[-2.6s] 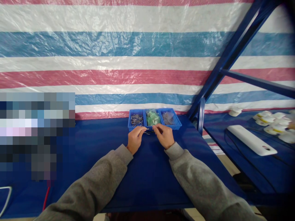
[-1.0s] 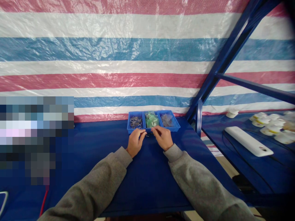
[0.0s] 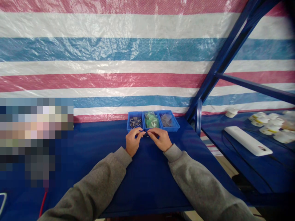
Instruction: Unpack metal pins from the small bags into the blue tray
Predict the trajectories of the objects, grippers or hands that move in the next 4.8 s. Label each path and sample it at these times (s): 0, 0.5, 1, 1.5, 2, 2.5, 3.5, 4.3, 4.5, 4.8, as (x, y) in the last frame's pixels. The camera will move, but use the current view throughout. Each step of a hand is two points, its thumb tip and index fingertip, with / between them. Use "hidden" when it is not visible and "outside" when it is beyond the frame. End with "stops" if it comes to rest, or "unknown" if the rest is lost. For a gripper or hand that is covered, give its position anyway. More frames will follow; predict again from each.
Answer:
right hand: (149, 133)/(147, 134) (150, 132)/(148, 134) (150, 131)/(148, 131) (153, 129)/(150, 129) (150, 132)/(148, 131) (150, 132)/(149, 135) (148, 137)/(148, 138) (148, 132)/(147, 133) (147, 133)/(146, 133) (150, 131)/(148, 132)

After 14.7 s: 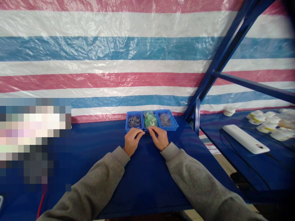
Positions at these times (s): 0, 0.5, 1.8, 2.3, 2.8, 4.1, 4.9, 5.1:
small metal pin: (146, 130) (144, 129) (138, 122) hidden hidden hidden hidden hidden
left hand: (144, 134)/(144, 133) (142, 131)/(141, 128) (137, 126)/(139, 124) (140, 129)/(143, 127) (139, 133)/(142, 133) (139, 131)/(141, 128) (143, 133)/(144, 131) (145, 134)/(146, 133)
right hand: (150, 130)/(147, 130) (149, 131)/(147, 132) (151, 129)/(147, 129) (153, 133)/(154, 133) (153, 136)/(153, 135) (149, 131)/(148, 131) (149, 129)/(149, 133) (150, 128)/(150, 133)

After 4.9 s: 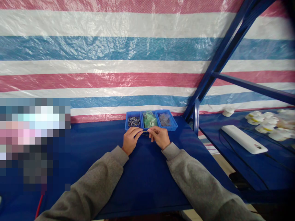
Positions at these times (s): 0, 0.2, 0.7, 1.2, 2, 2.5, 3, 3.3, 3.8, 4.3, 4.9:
right hand: (149, 129)/(149, 133) (149, 128)/(150, 133) (148, 130)/(148, 134) (148, 131)/(147, 132) (148, 131)/(148, 132) (151, 130)/(150, 131) (152, 128)/(150, 128) (154, 126)/(152, 125) (154, 128)/(152, 128) (154, 128)/(152, 128) (152, 129)/(150, 129)

